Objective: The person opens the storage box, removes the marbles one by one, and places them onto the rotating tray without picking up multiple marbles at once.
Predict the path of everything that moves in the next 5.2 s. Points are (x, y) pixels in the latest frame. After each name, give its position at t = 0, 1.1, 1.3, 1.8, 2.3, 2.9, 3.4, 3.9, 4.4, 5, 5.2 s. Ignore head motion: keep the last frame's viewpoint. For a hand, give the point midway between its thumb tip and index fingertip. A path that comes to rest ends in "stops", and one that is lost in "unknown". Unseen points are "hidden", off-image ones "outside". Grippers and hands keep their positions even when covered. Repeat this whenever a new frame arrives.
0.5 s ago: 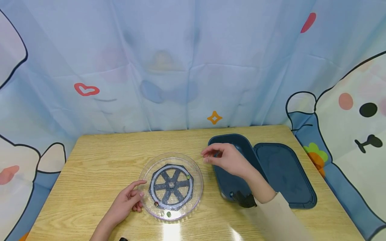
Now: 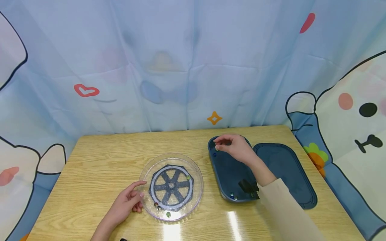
blue marble: hidden hidden (214, 157) (214, 157) (214, 157) (216, 153) (212, 152) (197, 164) (185, 179) (180, 190) (176, 211)
right hand: (225, 144) (224, 153) (224, 154) (223, 155) (224, 155) (226, 151) (221, 152) (208, 163) (195, 177) (191, 185) (193, 182)

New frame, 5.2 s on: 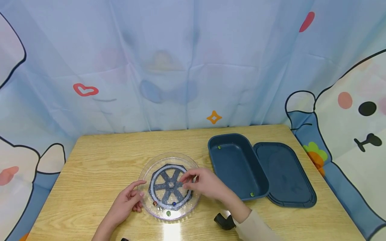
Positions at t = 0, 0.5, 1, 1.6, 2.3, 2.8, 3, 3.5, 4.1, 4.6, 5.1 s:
yellow-green marble: (219, 147) (219, 147) (219, 147) (219, 147) (220, 150) (220, 151) (220, 150) (218, 146) (210, 148) (194, 164) (182, 182)
right hand: (193, 181) (209, 163) (230, 138) (229, 143) (229, 148) (229, 148) (229, 147) (227, 143) (220, 147) (205, 164) (193, 180)

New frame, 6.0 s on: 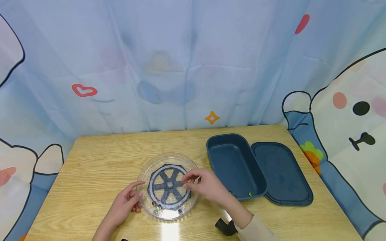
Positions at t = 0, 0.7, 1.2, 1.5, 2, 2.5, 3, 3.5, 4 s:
teal-green glass marble: (230, 193) (230, 193) (230, 193) (230, 193) (230, 193) (222, 185) (222, 182) (224, 178) (223, 170)
right hand: (194, 181) (221, 155) (231, 167) (237, 177) (245, 189) (235, 181) (234, 179) (234, 176) (232, 168)

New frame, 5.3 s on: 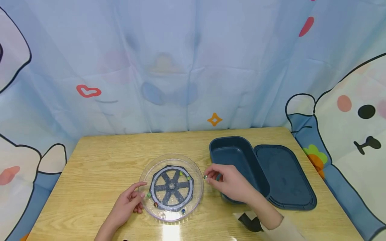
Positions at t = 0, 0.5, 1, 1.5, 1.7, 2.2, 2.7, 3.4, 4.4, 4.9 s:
teal-green glass marble: (205, 177) (189, 190) (170, 184) stops
dark blue marble: (223, 188) (223, 188) (223, 188) (223, 188) (223, 188) (223, 188) (223, 186) (222, 183) (219, 161) (197, 177)
right hand: (215, 177) (198, 189) (200, 188) (222, 168) (229, 167) (232, 175) (233, 186) (233, 182) (228, 162) (207, 177)

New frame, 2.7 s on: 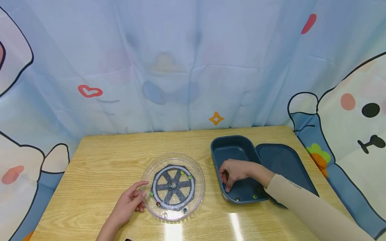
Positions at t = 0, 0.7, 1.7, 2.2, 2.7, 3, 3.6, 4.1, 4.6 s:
dark blue marble: (225, 185) (224, 182) (220, 161) (198, 177) (187, 194) (156, 205) stops
right hand: (235, 185) (235, 182) (229, 161) (208, 176) (196, 193) (196, 197) (207, 177) (225, 159) (240, 174)

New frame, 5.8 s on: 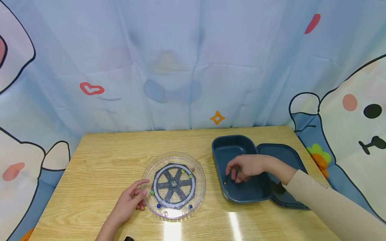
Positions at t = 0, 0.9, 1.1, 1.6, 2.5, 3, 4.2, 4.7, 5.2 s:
amber-brown marble: (225, 183) (218, 154) (218, 155) (218, 154) (212, 150) (197, 166) (173, 211) stops
green marble: (238, 187) (221, 167) (221, 167) (221, 167) (221, 167) (221, 167) (221, 167) (221, 167) hidden
right hand: (241, 175) (227, 152) (226, 153) (227, 152) (222, 150) (207, 167) (218, 161) (243, 154) (251, 171)

